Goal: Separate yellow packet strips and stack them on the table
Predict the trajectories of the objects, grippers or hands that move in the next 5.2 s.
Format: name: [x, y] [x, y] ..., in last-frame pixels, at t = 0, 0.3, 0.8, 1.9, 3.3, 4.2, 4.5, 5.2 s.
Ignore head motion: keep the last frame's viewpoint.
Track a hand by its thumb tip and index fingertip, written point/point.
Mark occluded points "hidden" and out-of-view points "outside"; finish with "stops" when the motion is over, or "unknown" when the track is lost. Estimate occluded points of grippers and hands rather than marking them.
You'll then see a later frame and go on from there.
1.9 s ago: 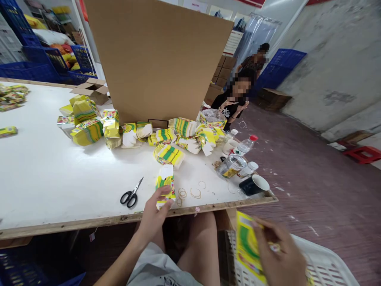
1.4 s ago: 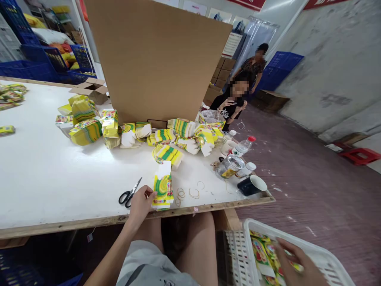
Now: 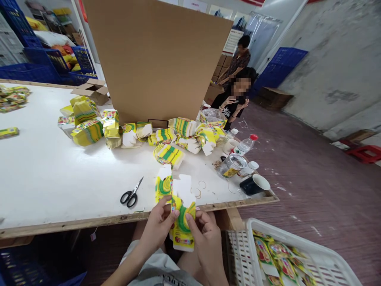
yellow and green packet: [184, 220] [181, 232] [182, 227] hidden hidden hidden hidden hidden
yellow and green packet: [164, 185] [164, 185] [164, 185] [164, 188] [178, 219] [181, 235] [182, 229] [181, 225]
left hand: [180, 211]/[178, 199] [178, 223]/[180, 210] [180, 221]/[182, 203] [165, 197]/[158, 183] [177, 215]/[185, 207] [181, 228]/[184, 208] [180, 221]/[183, 201] [181, 218]/[182, 199]
right hand: [186, 215]/[187, 216] [190, 216]/[187, 211] [193, 212]/[189, 204] unknown

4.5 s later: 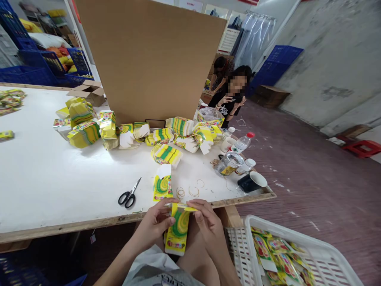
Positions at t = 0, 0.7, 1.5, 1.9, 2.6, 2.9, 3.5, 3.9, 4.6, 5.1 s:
yellow and green packet: [163, 185] [163, 185] [160, 185] [178, 204] [175, 210] [175, 223] [177, 220] [176, 225] hidden hidden
yellow and green packet: hidden hidden hidden [161, 184] [161, 184] [161, 184] [161, 184] [161, 184] [162, 186] [177, 198]
left hand: [177, 219]/[180, 200] [178, 217]/[180, 197] [154, 195]/[154, 185] [171, 211]/[175, 206] [173, 205]/[173, 195] [173, 218]/[173, 200] [176, 219]/[179, 199] [176, 221]/[178, 198] [169, 202]/[164, 186] [173, 212]/[168, 207]
right hand: [194, 210]/[187, 203] [182, 212]/[183, 200] [235, 222]/[236, 218] [184, 206]/[185, 204] [178, 211]/[179, 214] [184, 210]/[183, 203] [184, 210]/[182, 200] [180, 212]/[181, 200] unknown

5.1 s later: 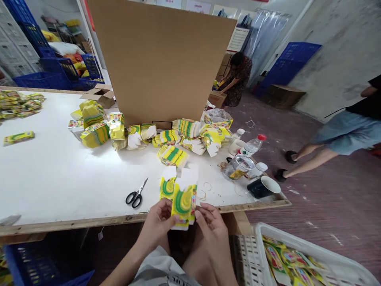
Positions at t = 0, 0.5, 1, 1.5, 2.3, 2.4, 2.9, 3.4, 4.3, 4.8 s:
yellow and green packet: [184, 201] [182, 217] [184, 216] [187, 237] [183, 229] [183, 230] [211, 237] [288, 270] stops
yellow and green packet: [167, 186] [167, 186] [167, 186] [167, 186] [167, 186] [167, 186] [167, 186] [172, 192] [178, 210] [182, 233]
left hand: [180, 215]/[175, 209] [180, 214]/[187, 205] [180, 215]/[174, 194] [185, 234]/[183, 201] [183, 225]/[185, 201] [184, 225]/[185, 202] [187, 218]/[186, 199] [171, 207]/[169, 199] [178, 208]/[174, 196] [182, 226]/[179, 201]
right hand: [199, 210]/[202, 206] [188, 217]/[188, 212] [188, 216]/[195, 202] [197, 212]/[198, 210] [186, 216]/[189, 202] [187, 215]/[189, 204] [224, 220]/[225, 218] [203, 212]/[206, 209] [183, 215]/[186, 219] [192, 211]/[190, 216]

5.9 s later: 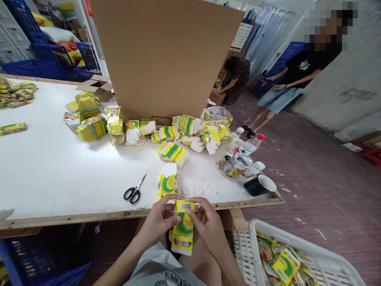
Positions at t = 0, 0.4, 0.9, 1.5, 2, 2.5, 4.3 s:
yellow and green packet: [168, 184] [166, 186] [183, 202] [179, 220] [183, 214] [186, 232] hidden
left hand: [184, 218]/[182, 201] [168, 194]/[161, 183] [179, 216]/[173, 211] [176, 215]/[185, 208] [179, 210]/[173, 191] [183, 226]/[181, 195] [163, 193]/[160, 184]
right hand: [187, 209]/[187, 202] [255, 225]/[263, 222] [191, 207]/[196, 203] [188, 216]/[184, 211] [187, 215]/[190, 205] [194, 210]/[193, 205] unknown

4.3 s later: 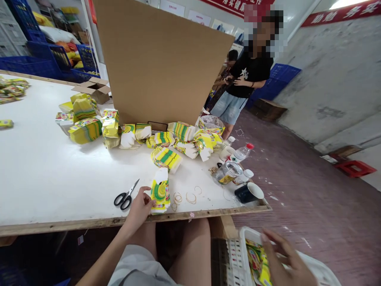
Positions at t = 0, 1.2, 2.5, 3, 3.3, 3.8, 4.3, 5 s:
yellow and green packet: [160, 192] [175, 216] [178, 230] [176, 230] [182, 235] hidden hidden hidden
yellow and green packet: hidden [161, 190] [161, 190] [161, 190] [161, 190] [158, 191] [174, 221] [179, 219]
left hand: [156, 198]/[153, 189] [173, 210]/[169, 198] [175, 223]/[179, 205] [175, 223]/[177, 203] [181, 226]/[183, 208] [154, 197]/[152, 190] [169, 215]/[175, 210] [175, 216]/[170, 196]

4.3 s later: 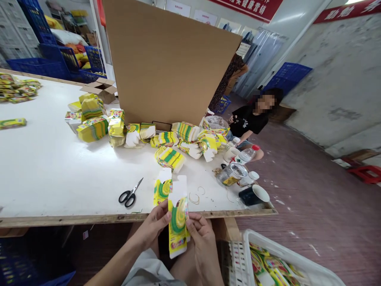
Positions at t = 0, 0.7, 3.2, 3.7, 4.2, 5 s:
yellow and green packet: [163, 190] [163, 190] [163, 190] [162, 192] [162, 191] [172, 219]
left hand: [173, 213]/[179, 209] [179, 215]/[173, 195] unknown
right hand: [188, 219]/[188, 216] [183, 219]/[187, 215] [178, 206]/[176, 202] [161, 212]/[158, 202] [185, 216]/[180, 207] [181, 227]/[182, 212]

